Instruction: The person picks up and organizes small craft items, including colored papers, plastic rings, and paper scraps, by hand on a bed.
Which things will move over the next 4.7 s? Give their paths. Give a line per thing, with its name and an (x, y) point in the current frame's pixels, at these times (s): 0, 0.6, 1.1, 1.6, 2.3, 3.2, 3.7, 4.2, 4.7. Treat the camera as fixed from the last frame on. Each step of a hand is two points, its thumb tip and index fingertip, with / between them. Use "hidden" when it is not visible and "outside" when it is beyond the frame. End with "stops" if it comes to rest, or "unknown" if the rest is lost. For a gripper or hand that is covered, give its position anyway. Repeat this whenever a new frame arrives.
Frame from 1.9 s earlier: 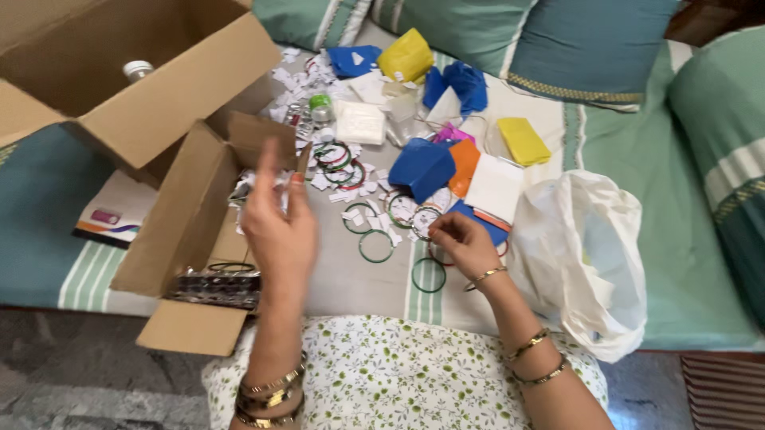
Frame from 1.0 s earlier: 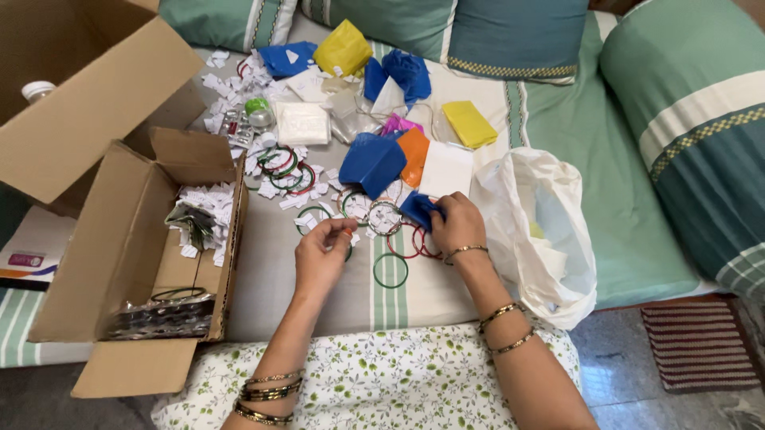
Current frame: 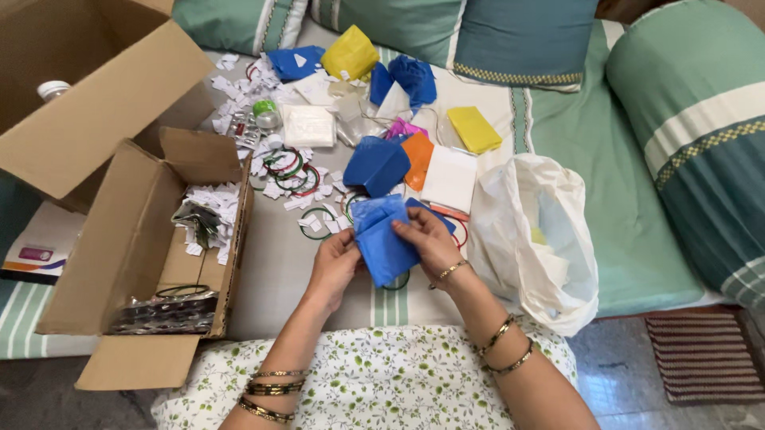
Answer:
folded blue paper: (387, 251) (396, 260) (393, 243) (387, 250) (375, 224) (377, 242) (384, 235) (382, 244) (576, 188)
light blue folded paper: (375, 215) (346, 236) (345, 221) stops
left hand: (366, 239)/(375, 234) (323, 232)/(315, 220) (365, 240)/(370, 232) (373, 250)/(370, 235) (366, 235)/(370, 235) (337, 216)/(347, 220) (358, 230)/(370, 217) (367, 239)/(375, 223) (356, 224)/(359, 215)
right hand: (396, 224)/(394, 216) (403, 239)/(402, 221) (413, 221)/(412, 207) (404, 239)/(405, 216) (391, 267)/(390, 251) (421, 258)/(411, 255) (397, 237)/(404, 229) (393, 237)/(402, 212) (599, 191)/(600, 181)

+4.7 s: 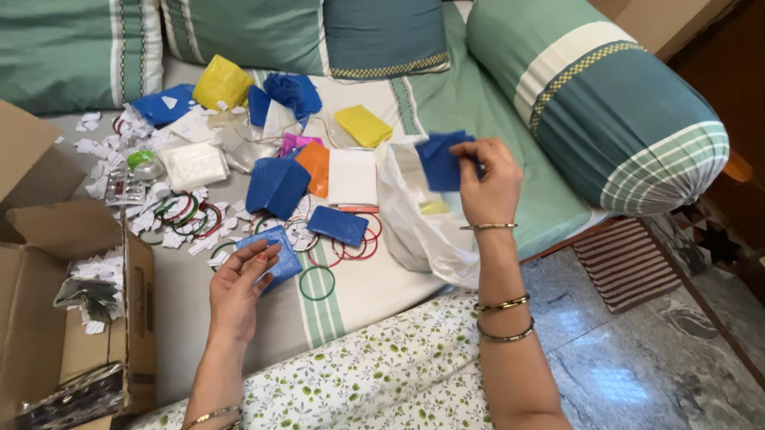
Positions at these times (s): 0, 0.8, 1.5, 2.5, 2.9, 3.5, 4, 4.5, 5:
folded blue paper: (445, 161) (417, 170) (415, 190) stops
folded dark blue paper: (337, 225) (337, 225) (321, 230) (285, 253) (288, 257) (290, 248) (273, 262) (273, 253) (279, 250)
left hand: (261, 256)/(264, 245) (257, 256)/(259, 244) (251, 269)/(257, 257) (286, 268)/(288, 257) (285, 266)/(282, 259) (268, 265)/(276, 258) (221, 261)/(265, 254) (201, 258)/(248, 245) (192, 264)/(260, 245)
right hand: (465, 158)/(461, 150) (412, 187)/(409, 178) (337, 246)/(338, 218) (304, 259)/(305, 245) (308, 255)/(309, 247) (330, 230)/(320, 228) (313, 244)/(312, 246) (330, 229)/(330, 229) (334, 228)/(334, 229)

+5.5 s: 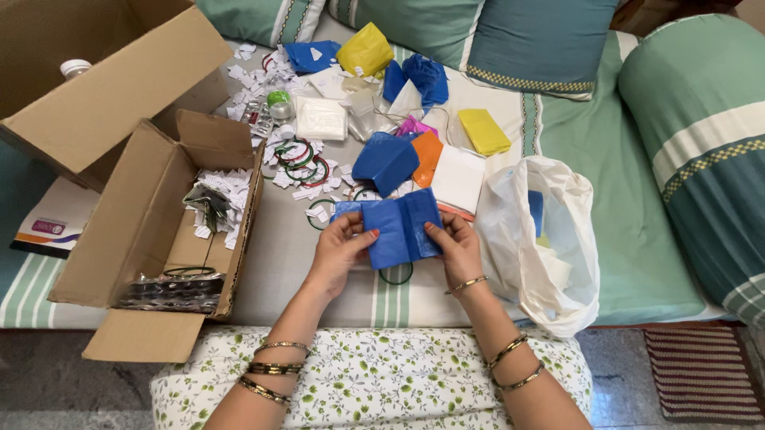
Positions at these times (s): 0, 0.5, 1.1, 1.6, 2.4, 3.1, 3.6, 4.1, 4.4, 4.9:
folded dark blue paper: (400, 228) (390, 235) (393, 232) (403, 219) (574, 204) (534, 215) (535, 203) (546, 205) stops
left hand: (375, 232)/(372, 218) (373, 233)/(373, 225) (376, 233)/(374, 231) (347, 216)/(364, 215) (345, 216)/(357, 217) (343, 215)/(354, 214) (336, 215)/(347, 214) (334, 216)/(335, 207) (336, 224)/(337, 211) (364, 229)/(370, 227)
right hand: (430, 225)/(431, 223) (402, 242)/(414, 221) (406, 241)/(415, 220) (423, 230)/(424, 221) (604, 212)/(607, 207) (521, 231)/(535, 216) (518, 222)/(509, 208) (461, 219)/(459, 207) (416, 239)/(413, 227) (418, 238)/(409, 221)

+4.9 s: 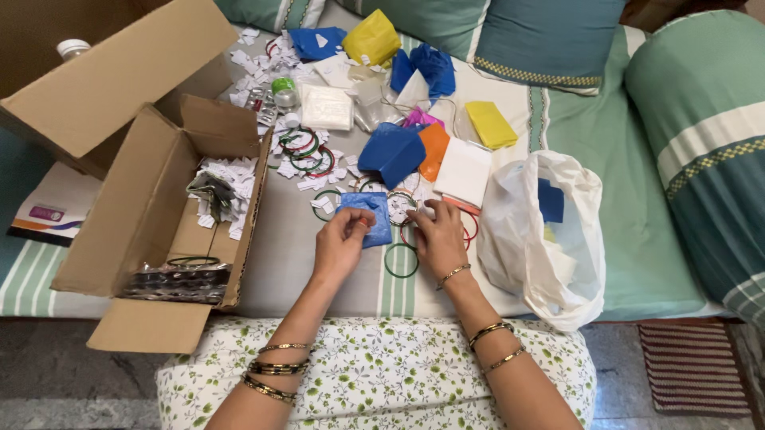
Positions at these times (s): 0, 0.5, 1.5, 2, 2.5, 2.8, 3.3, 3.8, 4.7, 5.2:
dark green bangle: (400, 209) (404, 215) (402, 228) (405, 217) (399, 233) (395, 235) (392, 238) (387, 240) (388, 235) (384, 220)
left hand: (363, 221)/(369, 219) (361, 220)/(368, 217) (383, 230)/(386, 220) (391, 239)/(394, 225) (386, 225)/(385, 221) (384, 226)/(384, 222) (383, 229)/(380, 226) (378, 233)/(374, 230) (373, 231)/(373, 224) (364, 227)/(364, 219)
right hand: (418, 231)/(409, 213) (413, 227)/(413, 218) (422, 229)/(416, 226) (422, 223)/(421, 223) (415, 226)/(411, 219) (409, 230)/(408, 225) (405, 229)/(406, 226) (402, 232)/(404, 230) (400, 228)/(395, 219) (420, 216)/(419, 211)

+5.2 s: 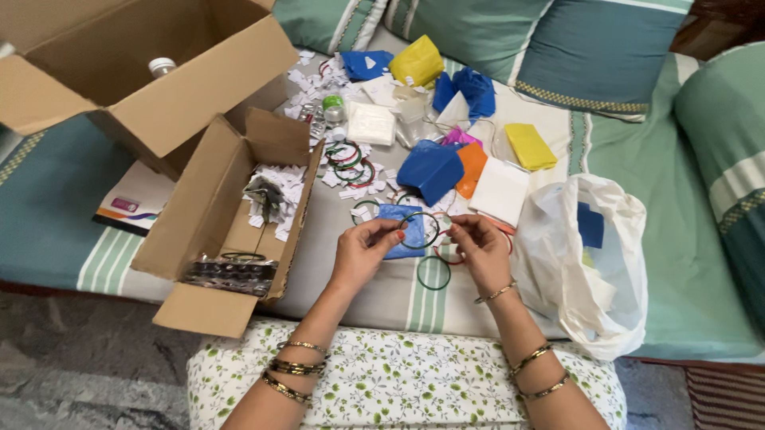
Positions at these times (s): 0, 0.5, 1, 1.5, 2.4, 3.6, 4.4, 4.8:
dark green bangle: (420, 229) (406, 215) (324, 160) (246, 258) hidden hidden hidden hidden
bunch of red bangles: (495, 236) (495, 236) (495, 236) (495, 236) (495, 236) (451, 237) stops
left hand: (400, 235)/(400, 227) (390, 226)/(392, 217) (319, 180)/(324, 159) (236, 222)/(241, 213) (255, 220)/(267, 208) (413, 249)/(422, 246) (415, 240)/(417, 217) (414, 235)/(416, 233)
right hand: (454, 228)/(453, 223) (452, 236)/(451, 231) (457, 241)/(455, 235) (459, 241)/(456, 236) (481, 225)/(481, 220) (458, 252)/(453, 234) (452, 245)/(456, 231) (453, 243)/(456, 229)

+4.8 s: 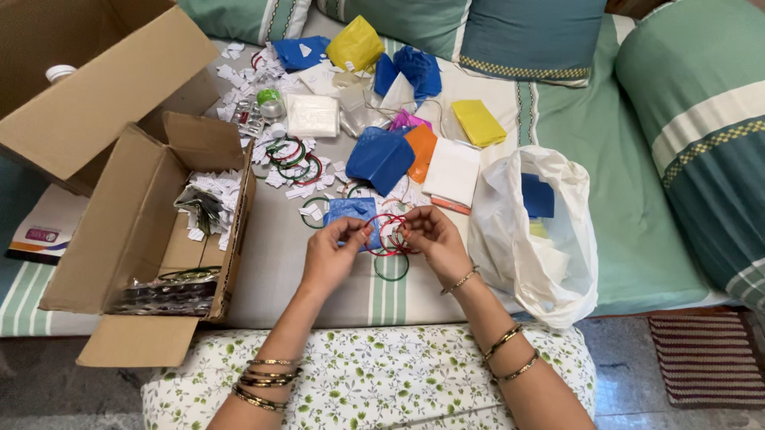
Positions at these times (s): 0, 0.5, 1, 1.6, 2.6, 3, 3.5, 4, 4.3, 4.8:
red bangle: (384, 234) (382, 232) (259, 201) (159, 257) (173, 272) (178, 277) stops
white plastic bag: (535, 234) (535, 234) (535, 234) (535, 234) (535, 234) (535, 234) (535, 234) (535, 234) (546, 238) (568, 248)
left hand: (365, 232)/(367, 229) (360, 235)/(364, 223) (233, 204)/(239, 185) (153, 259)/(163, 245) (160, 255)/(166, 236) (368, 233)/(373, 224) (369, 244)/(375, 239) stops
right hand: (407, 235)/(408, 220) (408, 234)/(408, 223) (410, 234)/(409, 226) (406, 238)/(403, 232) (417, 227)/(415, 222) (435, 218)/(432, 214) (425, 230)/(426, 222) (446, 216)/(452, 188) (443, 217)/(460, 186) (453, 212)/(466, 192)

